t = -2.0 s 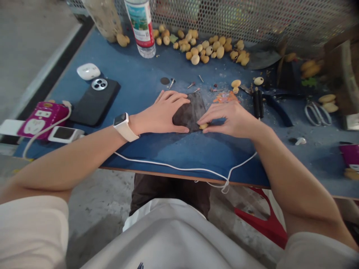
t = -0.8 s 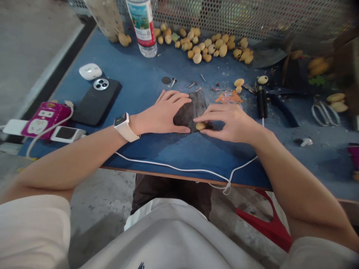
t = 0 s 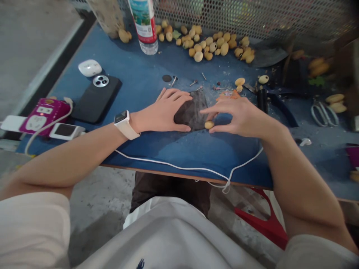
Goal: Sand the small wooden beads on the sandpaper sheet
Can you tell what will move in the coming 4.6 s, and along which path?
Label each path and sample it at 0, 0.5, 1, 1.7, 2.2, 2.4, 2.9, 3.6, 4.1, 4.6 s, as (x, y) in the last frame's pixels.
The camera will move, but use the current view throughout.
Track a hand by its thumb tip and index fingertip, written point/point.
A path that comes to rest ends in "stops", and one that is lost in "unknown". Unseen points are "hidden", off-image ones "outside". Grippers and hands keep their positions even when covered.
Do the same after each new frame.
small wooden bead: (209, 125) (205, 125) (204, 125) (206, 127) (197, 129) (203, 126) (196, 128) (196, 127) (199, 127) (207, 126)
right hand: (206, 129)/(197, 116) (203, 130)/(193, 112) (202, 131)/(191, 112) (204, 131)/(193, 113) (196, 133)/(185, 115) (202, 131)/(191, 112) (194, 133)/(184, 112) (196, 132)/(186, 106) (200, 131)/(188, 108) (203, 132)/(193, 101)

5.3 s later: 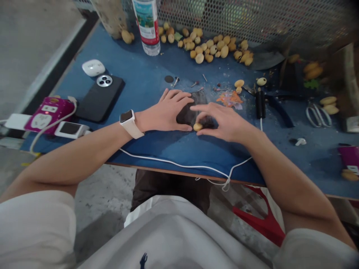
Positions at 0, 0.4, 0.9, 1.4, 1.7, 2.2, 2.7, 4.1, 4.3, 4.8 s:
small wooden bead: (197, 127) (208, 118) (206, 110) (208, 107) (207, 108) (207, 108) (208, 109) (207, 113) (206, 104) (206, 103)
right hand: (199, 131)/(188, 108) (206, 121)/(200, 99) (204, 115)/(199, 97) (207, 114)/(202, 99) (205, 114)/(202, 100) (205, 114)/(201, 103) (206, 114)/(203, 107) (206, 115)/(203, 114) (205, 107)/(202, 104) (203, 106)/(200, 102)

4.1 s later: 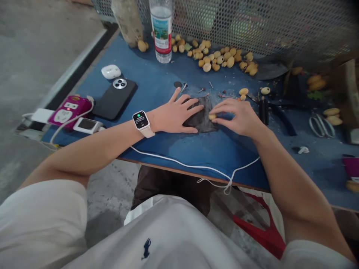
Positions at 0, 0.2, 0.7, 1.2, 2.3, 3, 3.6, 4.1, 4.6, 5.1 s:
small wooden bead: (212, 117) (211, 108) (211, 108) (209, 105) (226, 98) (217, 118) (217, 118) (217, 118) hidden hidden
worn gray sandpaper: (201, 116) (202, 115) (201, 115) (202, 116) (202, 114) (199, 100) (243, 76) (269, 62) stops
black sandpaper sheet: hidden hidden hidden hidden hidden hidden hidden hidden (195, 102) (202, 132)
left hand: (198, 132)/(205, 108) (198, 131)/(205, 107) (197, 132)/(203, 107) (196, 133)/(202, 100) (195, 133)/(204, 91) (195, 90)/(194, 65) (194, 111)/(201, 109) (195, 113)/(200, 111) (188, 86)/(194, 36) (190, 140)/(206, 103)
right hand: (210, 119)/(207, 118) (210, 111)/(208, 109) (208, 110)/(205, 107) (208, 110)/(205, 108) (219, 101)/(221, 92) (211, 105)/(214, 106) unknown

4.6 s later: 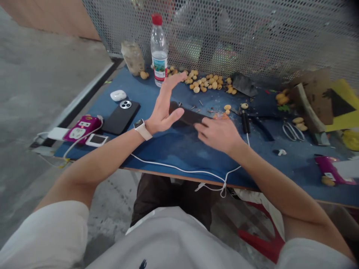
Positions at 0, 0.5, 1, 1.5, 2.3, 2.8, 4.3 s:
small wooden bead: hidden hidden hidden hidden (246, 113) (237, 114) hidden
black sandpaper sheet: (189, 117) (197, 142) (196, 146) (194, 145) (196, 134) (191, 127) (191, 127)
black rotary tool: (245, 122) (245, 122) (245, 122) (245, 122) (245, 122) hidden (261, 116)
white power cable: (206, 173) (206, 173) (206, 173) (206, 173) (206, 173) (206, 173) (216, 155)
left hand: (183, 107)/(185, 73) (187, 149)/(198, 118) (182, 158)/(204, 127) (176, 157)/(199, 126) (192, 132)/(201, 112) (191, 195)/(199, 188) (199, 196)/(191, 196)
right hand: (199, 129)/(196, 128) (213, 133)/(204, 125) (213, 139)/(203, 134) (208, 155)/(206, 150) (236, 110)/(234, 106) (224, 114)/(224, 113) (254, 110)/(256, 112)

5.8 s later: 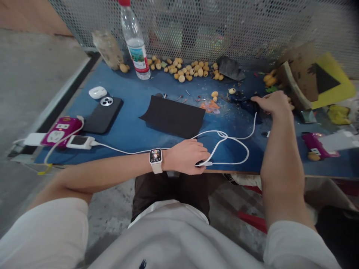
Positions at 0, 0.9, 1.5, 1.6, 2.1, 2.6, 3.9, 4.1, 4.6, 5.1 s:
black rotary tool: (254, 105) (233, 105) stops
white power cable: (209, 132) (209, 131) (202, 145) (202, 150) (197, 162) stops
left hand: (203, 165)/(198, 163) (208, 168)/(205, 160) (227, 211)/(217, 208) (224, 200)/(213, 198) (208, 190)/(208, 175) (185, 153)/(192, 161) (189, 141)/(193, 116) stops
right hand: (252, 97)/(255, 105) (226, 101)/(232, 103) (228, 100)/(232, 103) (228, 100)/(232, 103) (226, 102)/(230, 103) (228, 105)/(233, 104) (198, 119)/(192, 115) (200, 120)/(195, 116) (195, 120)/(191, 118) (193, 121)/(193, 120)

